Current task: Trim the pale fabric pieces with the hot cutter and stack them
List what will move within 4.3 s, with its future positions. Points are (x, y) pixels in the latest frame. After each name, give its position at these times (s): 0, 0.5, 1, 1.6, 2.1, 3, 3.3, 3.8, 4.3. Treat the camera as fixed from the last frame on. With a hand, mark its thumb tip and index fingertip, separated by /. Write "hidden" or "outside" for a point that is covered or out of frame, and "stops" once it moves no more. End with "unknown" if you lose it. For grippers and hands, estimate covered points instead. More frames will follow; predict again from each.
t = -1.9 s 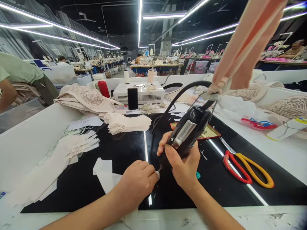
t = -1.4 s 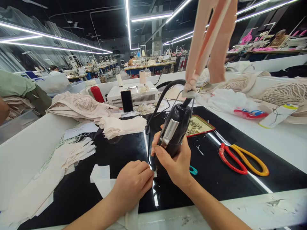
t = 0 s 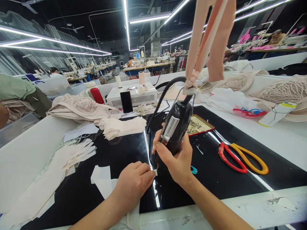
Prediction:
black handheld hot cutter: (173, 130) (173, 130) (172, 132) (175, 135) (175, 131) (180, 134) (179, 133) (168, 133) (175, 134)
pale fabric piece: (110, 188) (111, 187) (111, 188) (111, 187) (111, 188) (137, 201) (140, 203) (142, 205) (143, 205)
left hand: (154, 173)/(155, 177) (155, 173)/(154, 177) (155, 173)/(155, 177) (154, 174)/(156, 177) (153, 174)/(156, 176) (140, 177)/(147, 178) (143, 179)/(149, 179) (145, 179)/(150, 179) (143, 177)/(148, 182)
right hand: (153, 141)/(165, 135) (152, 140)/(163, 132) (152, 140)/(162, 136) (154, 144)/(162, 134) (154, 141)/(164, 133) (159, 144)/(168, 130) (160, 142)/(168, 130) (148, 144)/(157, 129) (156, 142)/(166, 128)

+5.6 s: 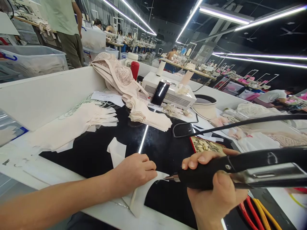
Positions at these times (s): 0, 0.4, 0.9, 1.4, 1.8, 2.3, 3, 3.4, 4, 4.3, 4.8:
black handheld hot cutter: (249, 170) (249, 170) (254, 175) (263, 191) (261, 196) (260, 200) (243, 172) (239, 167) (232, 161) (232, 174) (226, 161)
pale fabric piece: (140, 193) (140, 193) (141, 195) (147, 178) (139, 164) (138, 163) (141, 162) stops
left hand: (149, 169)/(151, 176) (149, 169)/(151, 176) (132, 177)/(141, 186) (134, 175)/(144, 183) (147, 192)/(149, 181) (147, 223)/(157, 184) (150, 228)/(158, 186) (152, 227)/(158, 187) outside/(156, 189) outside/(153, 192) outside/(153, 193)
right hand: (211, 163)/(223, 152) (210, 162)/(222, 152) (211, 167)/(223, 156) (215, 181)/(228, 166) (212, 184)/(226, 171) (217, 189)/(226, 173) (205, 166)/(217, 154) (202, 161)/(214, 151) (194, 158)/(207, 149) (194, 167)/(208, 154) (193, 157)/(206, 147)

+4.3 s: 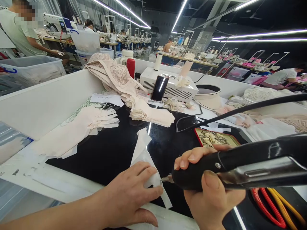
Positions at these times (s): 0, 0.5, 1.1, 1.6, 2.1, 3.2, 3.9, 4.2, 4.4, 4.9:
black handheld hot cutter: (245, 168) (237, 154) (234, 154) (231, 151) (225, 148) (293, 187) (278, 185) (275, 186) stops
pale fabric piece: (146, 161) (147, 160) (148, 162) (148, 161) (148, 161) (153, 166) (148, 163) (147, 162) stops
left hand: outside/(162, 190) (160, 229)/(161, 191) (159, 224)/(160, 187) (156, 223)/(158, 187) (157, 222)/(158, 187) (141, 172)/(141, 177) (164, 187)/(166, 190) (166, 188)/(167, 186) (166, 190)/(167, 186) (164, 193)/(166, 187)
right hand: (202, 164)/(216, 148) (200, 152)/(213, 141) (195, 153)/(209, 141) (195, 151)/(206, 138) (189, 146)/(202, 136) (236, 178)/(248, 159) (228, 178)/(243, 161) stops

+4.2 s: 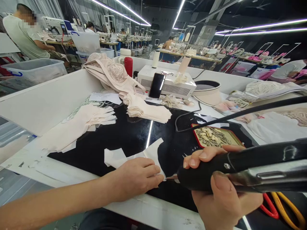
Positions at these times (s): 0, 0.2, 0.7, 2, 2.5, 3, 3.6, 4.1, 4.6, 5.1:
black handheld hot cutter: (249, 170) (249, 169) (249, 170) (246, 156) (236, 150) (231, 142) (234, 152) stops
pale fabric piece: (143, 157) (143, 157) (143, 156) (144, 153) (143, 153) (145, 152) (150, 170) (139, 180) (139, 179) (142, 183)
left hand: (160, 180)/(162, 178) (160, 182)/(162, 179) (159, 185)/(161, 180) (155, 186)/(162, 178) (155, 187)/(163, 178) (154, 186)/(163, 179) (154, 185)/(160, 175) (143, 158)/(153, 165) (147, 164)/(151, 166) (145, 188)/(155, 173)
right hand: (210, 165)/(225, 150) (210, 164)/(225, 150) (209, 165)/(224, 149) (204, 151)/(219, 139) (197, 148)/(213, 137) (194, 139)/(210, 129) (194, 151)/(210, 139) (194, 152)/(209, 139) stops

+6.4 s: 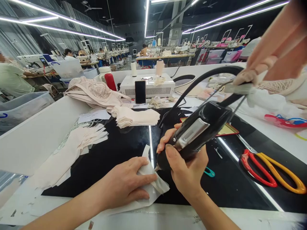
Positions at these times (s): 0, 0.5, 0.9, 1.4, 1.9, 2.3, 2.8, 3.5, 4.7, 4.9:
black handheld hot cutter: (196, 132) (190, 130) (185, 126) (179, 125) (175, 123) (175, 122) (173, 122) (175, 122) (172, 125) (172, 122)
pale fabric piece: (149, 185) (149, 186) (149, 187) (149, 187) (149, 187) (149, 187) (149, 187) (149, 187) (142, 192) (143, 192)
left hand: (148, 197)/(157, 178) (150, 197)/(156, 178) (150, 196)/(157, 178) (151, 197)/(157, 178) (150, 196)/(157, 177) (150, 196)/(156, 176) (151, 196)/(157, 178) (151, 197)/(157, 177) (138, 160)/(145, 166) (139, 159)/(145, 166)
right hand: (161, 144)/(177, 131) (160, 138)/(174, 128) (158, 133)/(170, 127) (155, 132)/(166, 125) (153, 130)/(163, 125) (153, 130)/(163, 126) (152, 130)/(162, 126) (152, 130)/(162, 125) (158, 131)/(169, 121) (158, 128)/(169, 118)

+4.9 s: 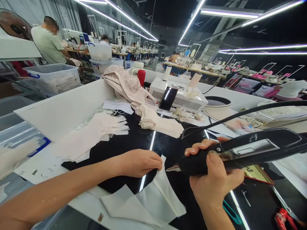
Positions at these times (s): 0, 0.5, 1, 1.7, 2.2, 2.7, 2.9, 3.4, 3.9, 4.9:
black handheld hot cutter: (240, 152) (234, 150) (252, 155) (260, 157) stops
pale fabric piece: (152, 201) (152, 202) (145, 197) (157, 183) (158, 180) (151, 165) (149, 163) (150, 156) (160, 105) (156, 120)
left hand: (154, 166)/(159, 175) (154, 166)/(159, 175) (156, 173)/(159, 169) (173, 167)/(157, 160) (156, 173)/(150, 164) (152, 154)/(141, 150) (148, 146)/(137, 144) (136, 140)/(126, 139) (150, 101)/(146, 103) (146, 108)/(150, 107)
right hand: (203, 147)/(218, 140) (200, 145)/(214, 139) (218, 155)/(232, 149) (174, 176)/(162, 160) (166, 161)/(153, 155) (151, 165)/(147, 161) (159, 170)/(149, 160) (164, 158)/(157, 156) (182, 112)/(177, 113) (171, 131)/(164, 121)

